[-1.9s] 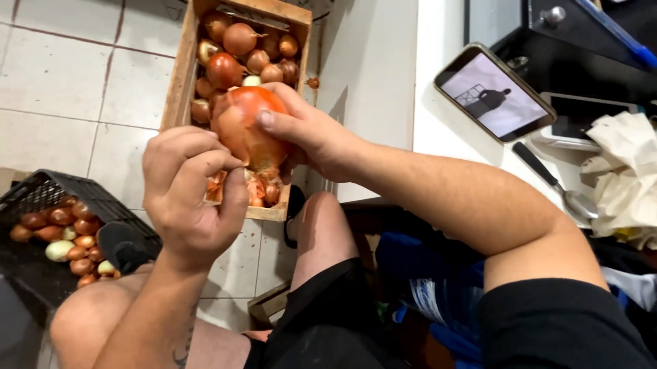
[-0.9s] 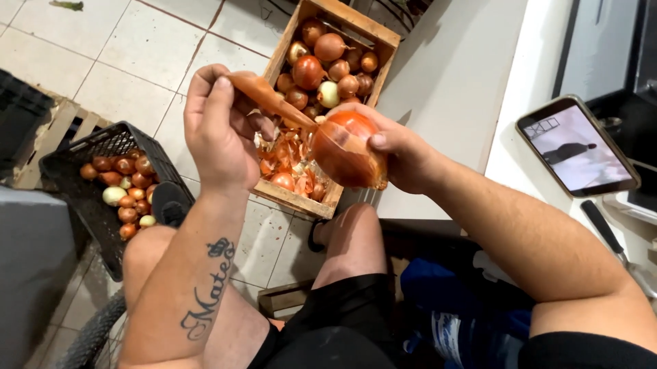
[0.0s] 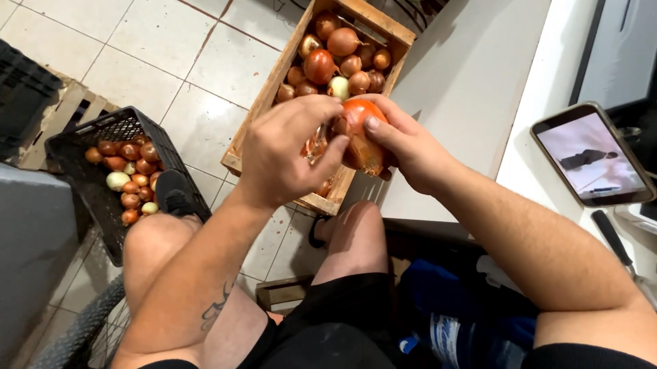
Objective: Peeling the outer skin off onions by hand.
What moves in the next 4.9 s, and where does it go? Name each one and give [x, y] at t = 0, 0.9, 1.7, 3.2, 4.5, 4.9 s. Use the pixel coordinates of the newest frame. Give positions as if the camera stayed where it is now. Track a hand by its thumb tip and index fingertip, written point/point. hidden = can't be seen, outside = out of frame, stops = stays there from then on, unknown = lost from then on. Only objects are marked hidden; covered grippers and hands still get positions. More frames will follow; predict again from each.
large orange-brown onion: [361, 135] [359, 138] [356, 136] [307, 135] [333, 145] [333, 148]
left hand: [349, 140]/[346, 116] [346, 134]/[344, 121] [308, 108]/[309, 116] [287, 104]/[309, 106] [320, 137]/[326, 119] [319, 140]/[324, 121]
right hand: [370, 119]/[348, 99] [359, 128]/[347, 108] [369, 124]/[358, 95] [327, 198]/[345, 111] [337, 175]/[347, 117] [333, 180]/[345, 120]

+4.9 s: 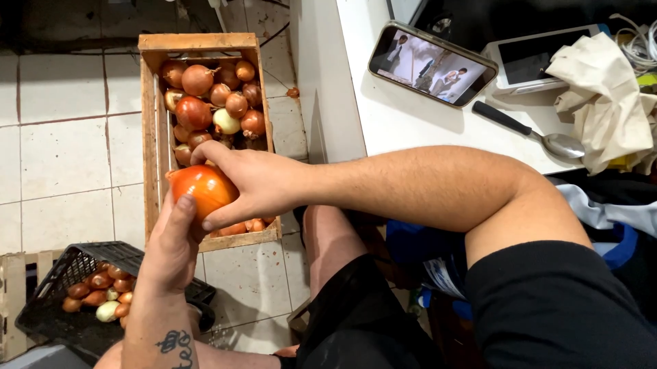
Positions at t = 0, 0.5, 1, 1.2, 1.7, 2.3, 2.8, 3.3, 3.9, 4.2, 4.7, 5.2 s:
large orange-brown onion: [203, 194] [203, 196] [203, 196] [203, 197] [206, 197] [208, 197] [208, 198] [199, 195] [165, 203] [192, 218] [191, 180] [163, 179]
left hand: [188, 195]/[196, 168] [189, 196]/[198, 169] [190, 199]/[199, 173] [192, 199]/[199, 172] [204, 198]/[205, 172] [205, 199]/[208, 172] [206, 198]/[209, 173] [179, 197]/[196, 161] [130, 208]/[158, 168] [154, 215]/[158, 206] [189, 192]/[155, 159] [209, 192]/[136, 158]
right hand: [202, 230]/[192, 166] [205, 231]/[192, 167] [205, 232]/[191, 168] [207, 230]/[190, 166] [212, 237]/[186, 167] [213, 236]/[188, 168] [214, 236]/[189, 168] [202, 235]/[173, 159] [195, 219]/[182, 152] [202, 234]/[180, 177] [203, 219]/[173, 149] [212, 180]/[167, 138]

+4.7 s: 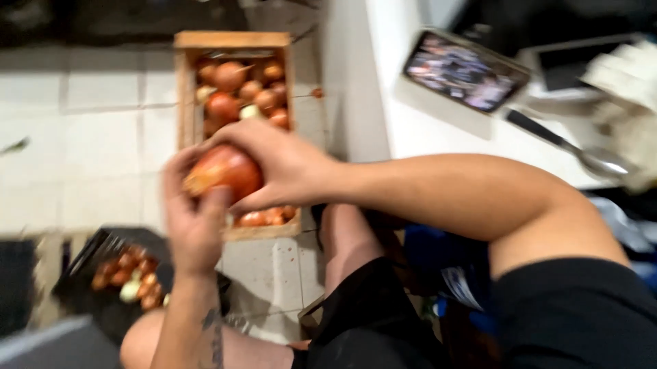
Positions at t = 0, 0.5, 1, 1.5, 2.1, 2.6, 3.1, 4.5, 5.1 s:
large orange-brown onion: [224, 174] [199, 172] [196, 175] [206, 178] [206, 192] [199, 200] [234, 153] [227, 159] [234, 156]
left hand: [222, 186]/[192, 152] [241, 187]/[177, 151] [234, 177]/[181, 157] [242, 181]/[189, 161] [248, 201]/[177, 174] [245, 213]/[167, 186] [228, 203]/[192, 163] [203, 177]/[204, 175] [213, 181]/[210, 183]
right hand: [232, 212]/[210, 144] [243, 176]/[205, 133] [232, 160]/[227, 158] [242, 155]/[240, 160] [248, 140]/[246, 146] [251, 142]/[227, 149] [234, 139]/[212, 107] [228, 147]/[216, 119] [231, 167]/[225, 124]

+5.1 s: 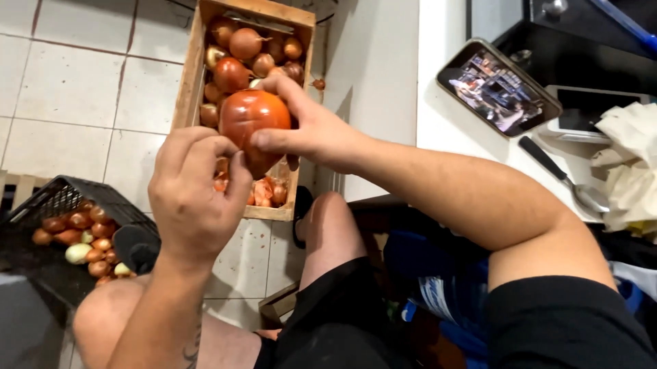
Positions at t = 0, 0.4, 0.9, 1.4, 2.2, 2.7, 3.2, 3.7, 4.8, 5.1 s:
large orange-brown onion: [255, 127] [254, 121] [255, 125] [249, 153] [255, 144] [253, 158] [249, 148] [253, 129] stops
left hand: [234, 148]/[230, 150] [234, 146]/[227, 133] [228, 151]/[228, 153] [168, 133]/[167, 135] [240, 151]/[238, 132] [189, 119]/[192, 120] [220, 137]/[203, 100] [240, 145]/[219, 116] [222, 138]/[216, 126] [218, 135]/[217, 138]
right hand: [253, 137]/[250, 92] [251, 138]/[257, 92] [252, 145]/[254, 96] [256, 178]/[245, 122] [249, 165]/[245, 119] [257, 180]/[242, 129] [257, 170]/[228, 102] [256, 144]/[239, 90] stops

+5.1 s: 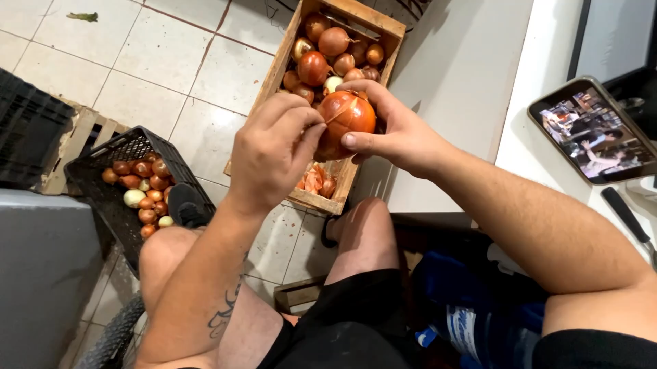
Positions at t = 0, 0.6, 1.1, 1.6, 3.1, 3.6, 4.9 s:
large orange-brown onion: [345, 124] [337, 142] [341, 138] [339, 139] [342, 130] [344, 130] [342, 119]
left hand: [323, 118]/[319, 121] [293, 101]/[300, 102] [345, 175]/[342, 113] [340, 157]/[327, 120] [332, 139]/[325, 112] [313, 126]/[326, 125] [300, 116]/[302, 121]
right hand: [343, 138]/[338, 86] [344, 168]/[329, 103] [340, 169]/[326, 106] [343, 166]/[329, 109] [337, 164]/[338, 95] [339, 165]/[339, 96] [338, 158]/[344, 83]

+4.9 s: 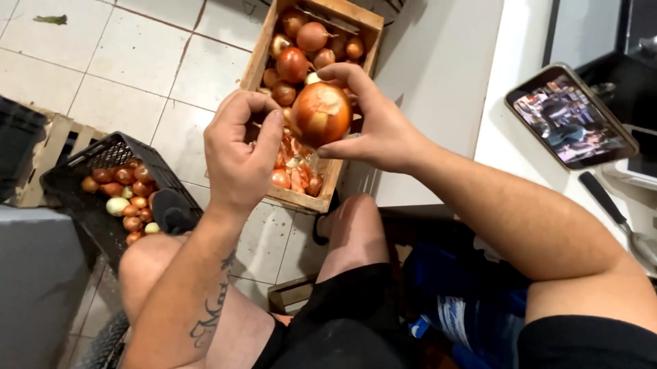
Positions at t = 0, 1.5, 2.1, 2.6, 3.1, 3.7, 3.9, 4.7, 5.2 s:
large orange-brown onion: [320, 115] [326, 106] [323, 111] [323, 107] [322, 112] [315, 132] [314, 137] [321, 125] [320, 116]
left hand: [276, 113]/[279, 118] [296, 118]/[297, 101] [291, 119]/[288, 117] [264, 110]/[276, 98] [270, 101]/[284, 91] [315, 129]/[302, 103] [303, 128]/[311, 117] [270, 114]/[295, 96] [294, 121]/[289, 91]
right hand: [319, 155]/[321, 78] [322, 140]/[329, 75] [322, 147]/[326, 81] [331, 133]/[333, 71] [324, 148]/[323, 79] [327, 162]/[304, 99] [321, 168]/[307, 106] [334, 125]/[314, 93] [335, 117]/[322, 84]

